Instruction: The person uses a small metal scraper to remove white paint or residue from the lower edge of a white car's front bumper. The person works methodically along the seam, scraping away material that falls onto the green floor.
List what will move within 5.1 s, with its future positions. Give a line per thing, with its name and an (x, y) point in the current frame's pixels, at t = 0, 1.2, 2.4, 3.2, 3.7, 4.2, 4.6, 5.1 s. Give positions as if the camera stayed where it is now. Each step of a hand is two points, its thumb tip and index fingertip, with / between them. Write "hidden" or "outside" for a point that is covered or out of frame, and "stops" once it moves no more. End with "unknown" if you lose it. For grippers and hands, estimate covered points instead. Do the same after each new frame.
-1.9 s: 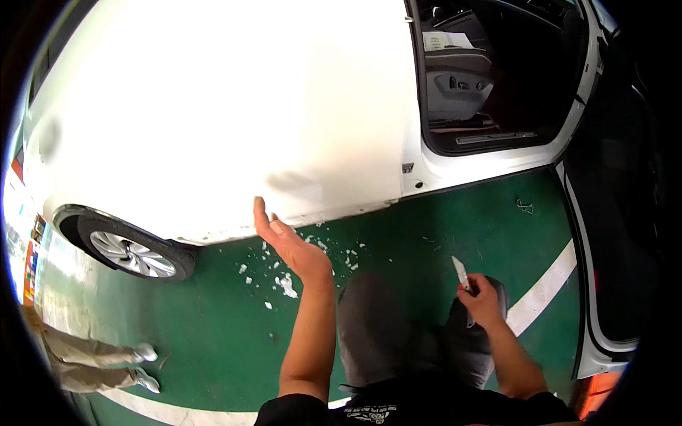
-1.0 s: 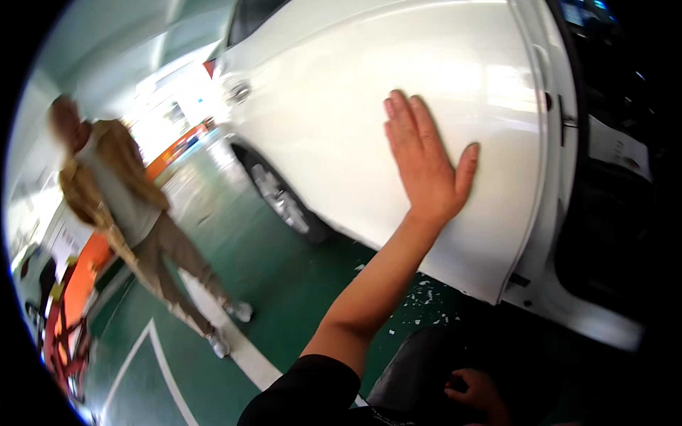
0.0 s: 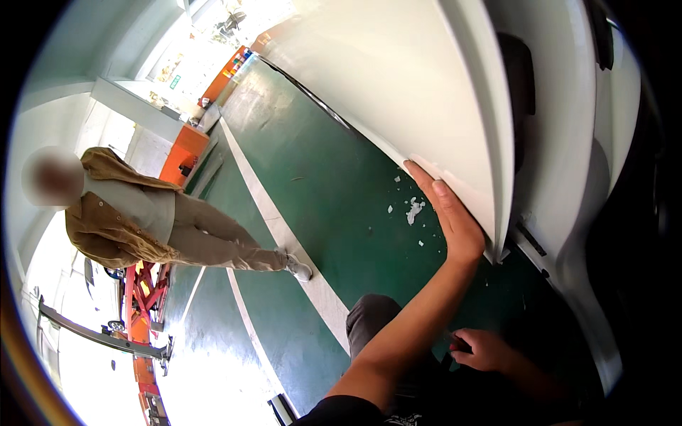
red and black utility knife: (458, 344) (468, 290) (482, 277) (485, 286) (516, 287) (528, 283) (533, 282) (532, 279)
left hand: (434, 184)/(408, 157) (263, 329)/(318, 324) (204, 212)/(189, 140) (474, 257)/(479, 261) (504, 259)/(509, 263) (511, 261)/(518, 263) stops
right hand: (453, 357)/(455, 346) (463, 307)/(467, 291) (482, 291)/(483, 274) (474, 296)/(482, 273) (509, 299)/(518, 275) (528, 291)/(538, 268) (532, 289)/(541, 266) (534, 286)/(543, 263)

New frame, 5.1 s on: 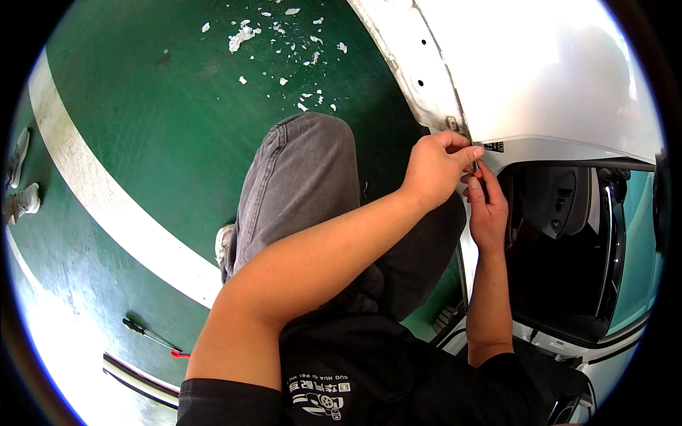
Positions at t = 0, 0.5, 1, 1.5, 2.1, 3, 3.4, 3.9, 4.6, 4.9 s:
red and black utility knife: (478, 175) (479, 175) (481, 177) (480, 173) (477, 168) (468, 167) (465, 165) (462, 169) (468, 168) (471, 168)
left hand: (481, 150)/(475, 152) (481, 152)/(474, 155) (482, 153)/(478, 157) (481, 150)/(477, 155) (476, 141)/(466, 150) outside unknown
right hand: (470, 180)/(473, 160) (471, 179)/(475, 159) (473, 183)/(477, 162) (473, 179)/(477, 159) (471, 173)/(471, 154) (463, 170)/(463, 151) (460, 163)/(458, 145) (458, 169)/(456, 155) (464, 174)/(466, 154) (465, 173)/(466, 155)

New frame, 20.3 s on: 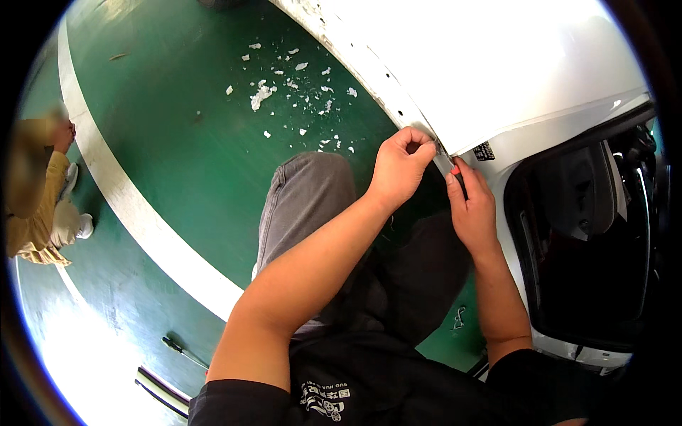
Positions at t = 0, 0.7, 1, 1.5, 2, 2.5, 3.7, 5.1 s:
red and black utility knife: (456, 171) (449, 167) (442, 169) (451, 170) (448, 199) (454, 205) (441, 167) (457, 142)
left hand: (432, 145)/(429, 148) (429, 141)/(427, 144) (424, 141)/(423, 144) (424, 142)/(424, 145) (382, 110)/(390, 117) (373, 98)/(376, 101) (410, 128)/(409, 121) (418, 94)/(416, 90)
right hand: (449, 178)/(456, 159) (447, 173)/(449, 156) (444, 173)/(447, 156) (444, 178)/(451, 158) (443, 205)/(442, 191) (451, 213)/(447, 199) (444, 191)/(453, 172) (452, 165)/(465, 153)

